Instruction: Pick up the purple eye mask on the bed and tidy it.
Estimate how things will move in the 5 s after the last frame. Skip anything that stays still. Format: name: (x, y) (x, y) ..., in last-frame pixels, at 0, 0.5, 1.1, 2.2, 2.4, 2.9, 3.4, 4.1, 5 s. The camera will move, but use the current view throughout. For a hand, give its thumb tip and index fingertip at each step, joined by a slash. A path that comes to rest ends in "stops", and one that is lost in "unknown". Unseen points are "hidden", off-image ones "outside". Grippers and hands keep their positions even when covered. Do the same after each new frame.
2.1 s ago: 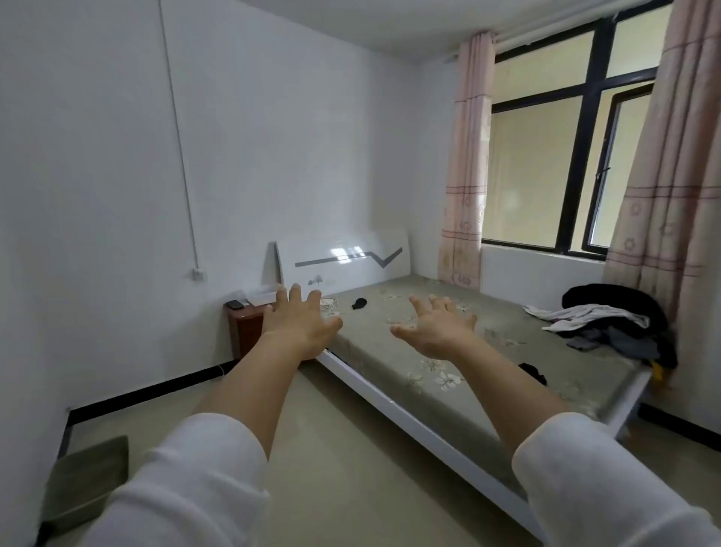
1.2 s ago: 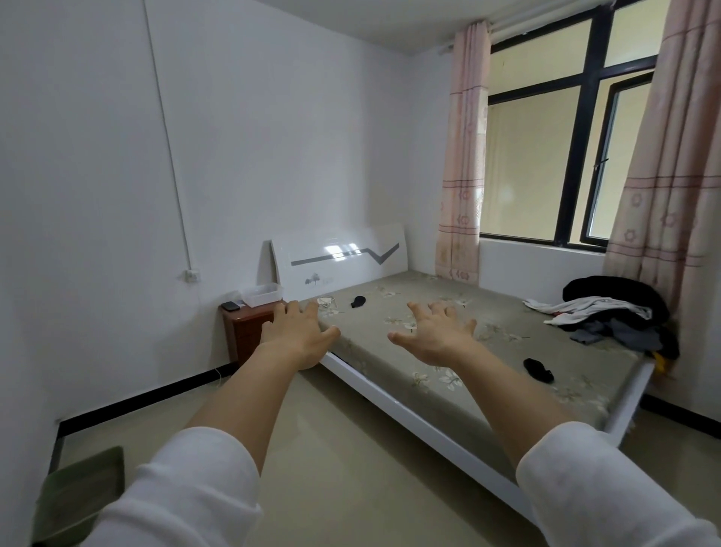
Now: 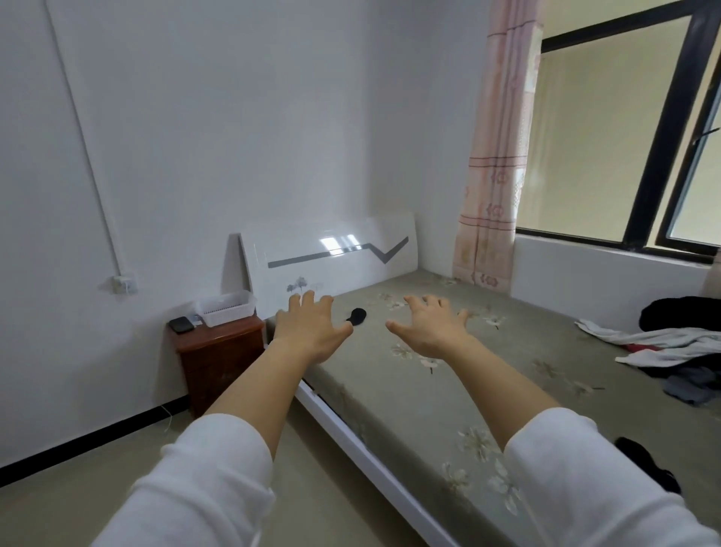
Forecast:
purple eye mask with black backing: (357, 316) (357, 316) (357, 316) (357, 316) (355, 316) (349, 304) (340, 275) (333, 264) (326, 257)
left hand: (350, 320)/(331, 293) (315, 265)/(307, 253) (334, 252)/(328, 247) (341, 312)/(343, 311) (345, 318)/(349, 317) (344, 303)/(342, 307) (333, 275)/(335, 273) (330, 262)/(330, 263) (322, 258)/(321, 257)
right hand: (387, 320)/(407, 295) (341, 266)/(353, 259) (351, 252)/(360, 247) (351, 315)/(359, 318) (355, 320)/(361, 322) (352, 306)/(351, 306) (347, 276)/(344, 276) (343, 260)/(339, 262) (350, 245)/(346, 243)

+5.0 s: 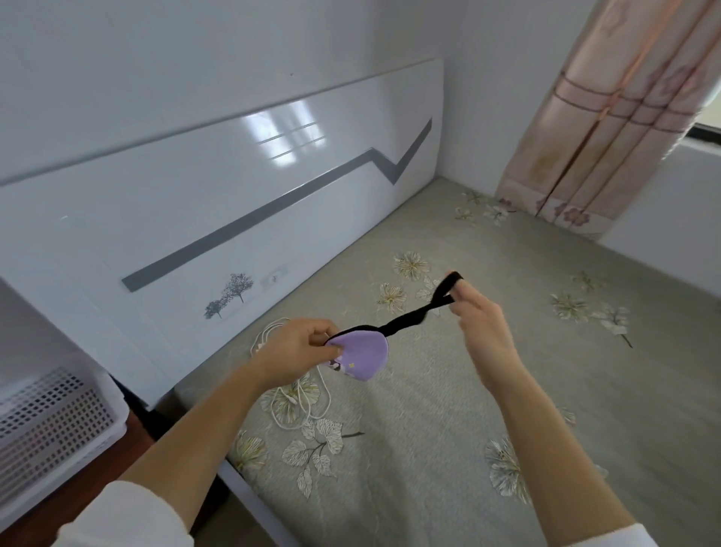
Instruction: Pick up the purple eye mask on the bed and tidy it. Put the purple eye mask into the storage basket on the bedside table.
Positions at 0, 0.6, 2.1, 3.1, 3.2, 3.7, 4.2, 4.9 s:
purple eye mask with black backing: (360, 352) (362, 333) (130, 418) outside outside outside outside hidden
left hand: (340, 350)/(340, 355) (345, 321)/(352, 315) (96, 433)/(106, 433) outside outside outside (111, 476)/(124, 452) outside
right hand: (457, 303)/(433, 284) (377, 346)/(375, 345) (147, 413)/(152, 419) (1, 471)/outside (1, 487)/outside outside (177, 495)/(206, 477) outside

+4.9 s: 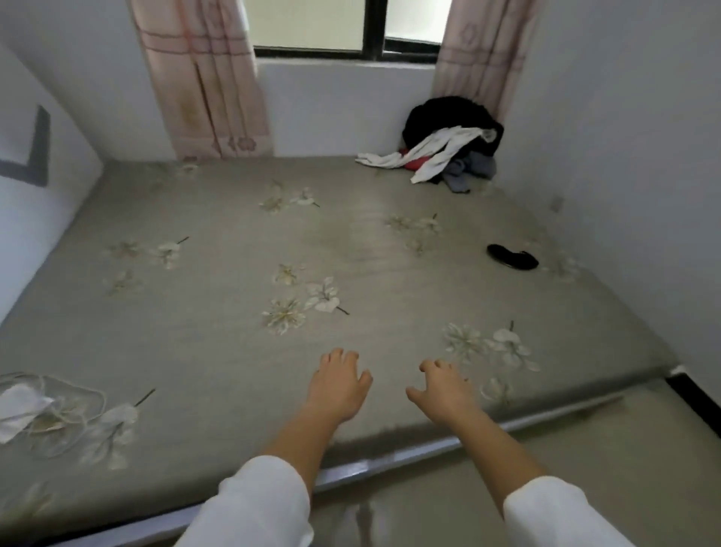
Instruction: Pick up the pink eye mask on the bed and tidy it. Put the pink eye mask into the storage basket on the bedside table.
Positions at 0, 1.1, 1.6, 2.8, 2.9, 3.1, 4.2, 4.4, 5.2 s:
pink eye mask with black backing: (513, 257) (513, 257) (513, 257) (517, 278) (514, 282) (502, 295) (343, 468) (252, 505) outside
left hand: (367, 368)/(353, 352) (524, 266)/(508, 258) (510, 280)/(492, 272) (521, 273)/(518, 265) (518, 277)/(516, 269) (509, 298)/(502, 291) (355, 496)/(317, 493) (235, 539)/(222, 536) outside
right hand: (407, 385)/(422, 365) (561, 274)/(564, 272) (538, 263)/(538, 254) (542, 284)/(534, 288) (540, 287)/(533, 292) (530, 290)/(528, 294) (350, 431)/(354, 434) (248, 444)/(250, 443) outside

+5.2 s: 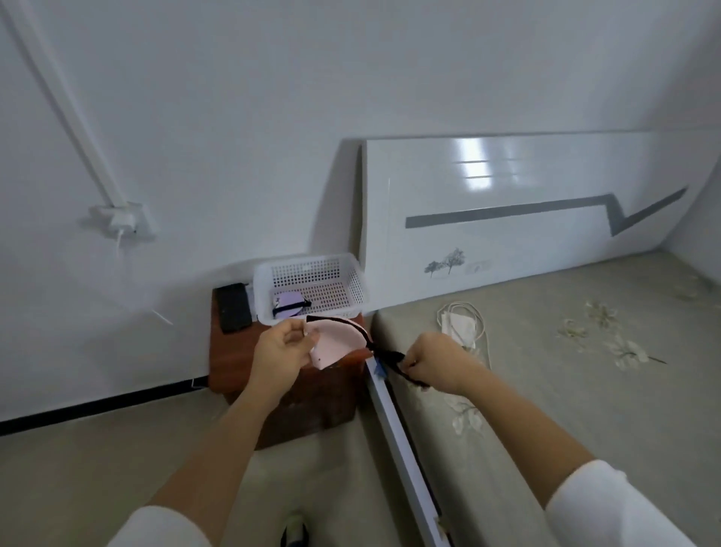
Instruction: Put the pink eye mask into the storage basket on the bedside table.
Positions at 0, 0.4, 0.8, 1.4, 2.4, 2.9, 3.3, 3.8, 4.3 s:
pink eye mask with black backing: (336, 342) (305, 276) (309, 258) (333, 244) (348, 237) (342, 240) (335, 275) (319, 283) (314, 275)
left hand: (316, 331)/(316, 329) (296, 283)/(295, 285) (303, 259)/(305, 249) (336, 230)/(336, 234) (334, 236)/(336, 243) (331, 247)/(330, 245) (305, 282)/(295, 280) (290, 307)/(261, 286) (289, 305)/(261, 287)
right hand: (411, 368)/(397, 372) (347, 256)/(351, 236) (324, 252)/(322, 244) (338, 241)/(336, 234) (362, 240)/(362, 237) (356, 250)/(357, 251) (346, 280)/(347, 279) (334, 288)/(331, 287) (320, 273)/(325, 275)

